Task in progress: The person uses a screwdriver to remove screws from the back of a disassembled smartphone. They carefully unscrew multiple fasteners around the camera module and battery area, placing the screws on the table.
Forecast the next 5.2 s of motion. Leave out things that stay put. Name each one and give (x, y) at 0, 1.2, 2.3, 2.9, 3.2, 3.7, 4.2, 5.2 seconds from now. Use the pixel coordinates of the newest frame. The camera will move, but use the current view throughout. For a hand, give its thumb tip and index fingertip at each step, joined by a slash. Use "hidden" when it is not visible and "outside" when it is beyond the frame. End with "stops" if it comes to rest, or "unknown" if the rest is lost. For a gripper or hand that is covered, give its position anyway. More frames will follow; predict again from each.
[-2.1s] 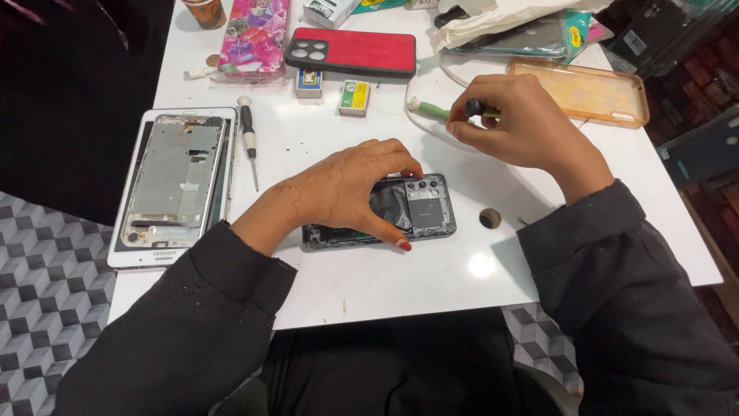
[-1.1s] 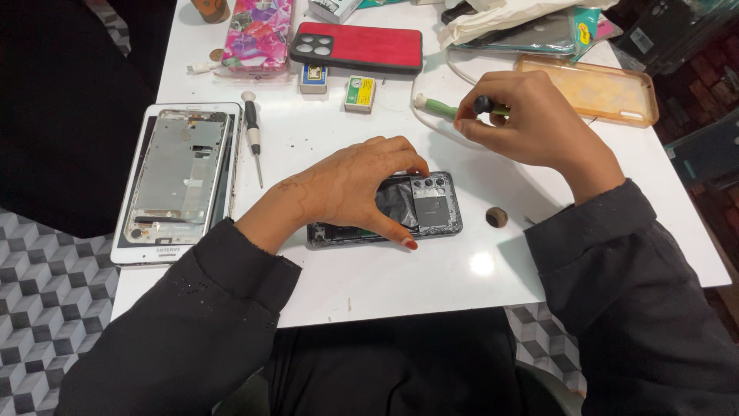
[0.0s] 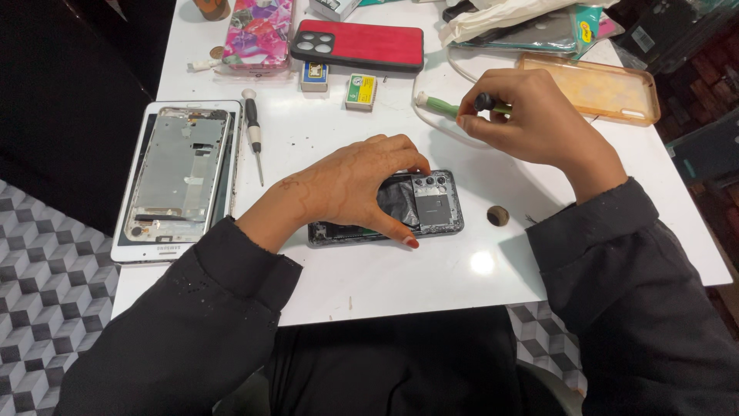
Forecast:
black and green screwdriver: (492, 105) (473, 157) (467, 156) (487, 108) (468, 121) (465, 126) (469, 138) (466, 138)
left hand: (411, 248)/(423, 176) (411, 252)/(417, 171) (409, 252)/(416, 173) (409, 248)/(416, 176) (408, 251)/(415, 178) (407, 251)/(414, 179) (410, 252)/(417, 178) (292, 143)/(292, 137)
right hand: (465, 121)/(468, 114) (449, 190)/(442, 183) (447, 188)/(439, 176) (500, 80)/(525, 34) (482, 94)/(513, 62) (475, 103)/(506, 76) (478, 127)/(510, 102) (474, 120)/(520, 99)

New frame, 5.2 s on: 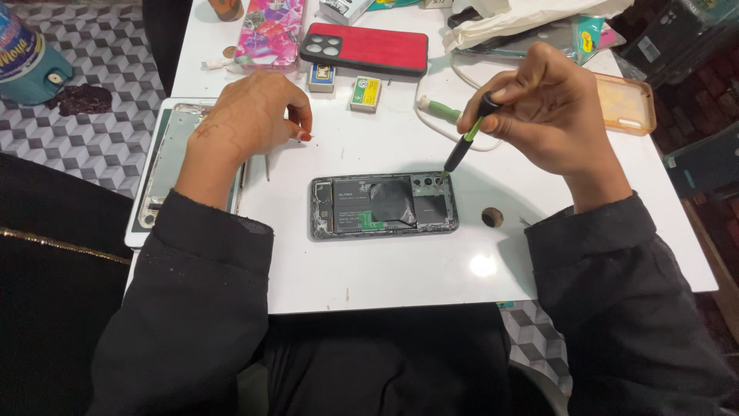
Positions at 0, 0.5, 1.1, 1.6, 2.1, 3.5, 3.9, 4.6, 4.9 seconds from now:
left hand: (300, 138)/(300, 133) (302, 129)/(303, 127) (306, 134)/(304, 133) (307, 130)/(304, 130) (325, 113)/(332, 107) (410, 169)/(401, 166) (412, 171)/(407, 168) (425, 193)/(423, 187) (426, 205)/(421, 198)
right hand: (477, 119)/(523, 100) (479, 120)/(531, 100) (480, 124)/(529, 101) (479, 119)/(533, 98) (480, 116)/(530, 100) (471, 119)/(523, 92) (477, 124)/(520, 101) (475, 117)/(513, 85) (465, 112)/(513, 84)

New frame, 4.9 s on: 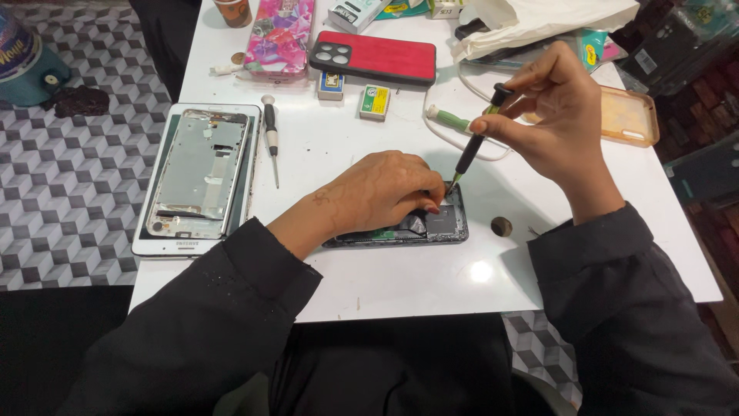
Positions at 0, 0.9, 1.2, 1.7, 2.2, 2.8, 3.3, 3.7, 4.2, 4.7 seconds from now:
black and green screwdriver: (477, 138) (468, 134) (481, 144) (477, 151) (485, 140) (507, 109) (510, 114) (497, 119) (488, 126) (485, 171)
left hand: (436, 210)/(431, 203) (430, 151)/(427, 154) (431, 157)/(428, 155) (425, 149)/(426, 153) (430, 153)/(433, 150) (438, 167)/(430, 159) (434, 155)/(421, 156) (432, 148)/(420, 151) stops
right hand: (475, 121)/(522, 94) (437, 156)/(441, 127) (433, 159)/(439, 144) (432, 154)/(435, 141) (444, 129)/(457, 127) (468, 122)/(474, 110) (469, 126)/(480, 115) (470, 136)/(470, 122) (458, 143)/(462, 143) (465, 210)/(459, 202)

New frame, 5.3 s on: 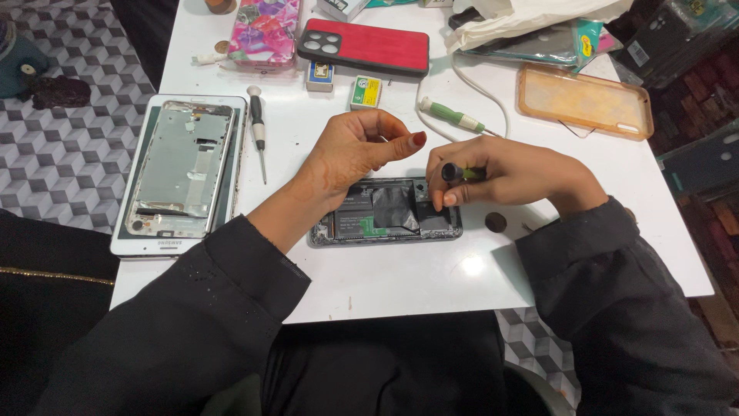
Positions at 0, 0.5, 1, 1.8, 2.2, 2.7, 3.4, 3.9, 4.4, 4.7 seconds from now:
black and green screwdriver: (463, 173) (454, 189) (460, 167) (451, 204) (452, 206) (458, 188) (467, 100) (430, 160) (428, 162) (432, 179)
left hand: (421, 140)/(406, 146) (421, 141)/(408, 147) (420, 141)/(406, 148) (422, 143)/(408, 149) (423, 144)/(409, 151) (424, 145)/(411, 151) (419, 161)/(405, 154) (417, 160)/(405, 155) (416, 160)/(408, 153) (411, 157)/(406, 149)
right hand: (445, 209)/(441, 207) (436, 219)/(431, 221) (434, 196)/(433, 192) (444, 223)/(413, 227) (449, 223)/(412, 230) (437, 206)/(428, 201) (460, 115)/(474, 46) (431, 183)/(418, 103) (428, 189)/(415, 105) (439, 202)/(417, 137)

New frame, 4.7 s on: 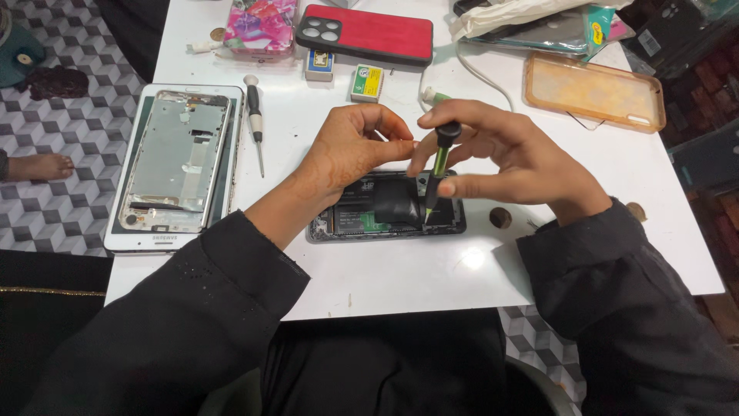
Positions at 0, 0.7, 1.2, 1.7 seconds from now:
black and green screwdriver: (438, 171) (448, 178) (457, 178) (462, 184)
left hand: (416, 148)/(410, 141) (420, 151)/(411, 144) (424, 147)/(421, 143) (436, 212)/(433, 196)
right hand: (444, 194)/(423, 126) (461, 173)/(477, 152) (475, 176)/(517, 153) (482, 194)/(513, 150)

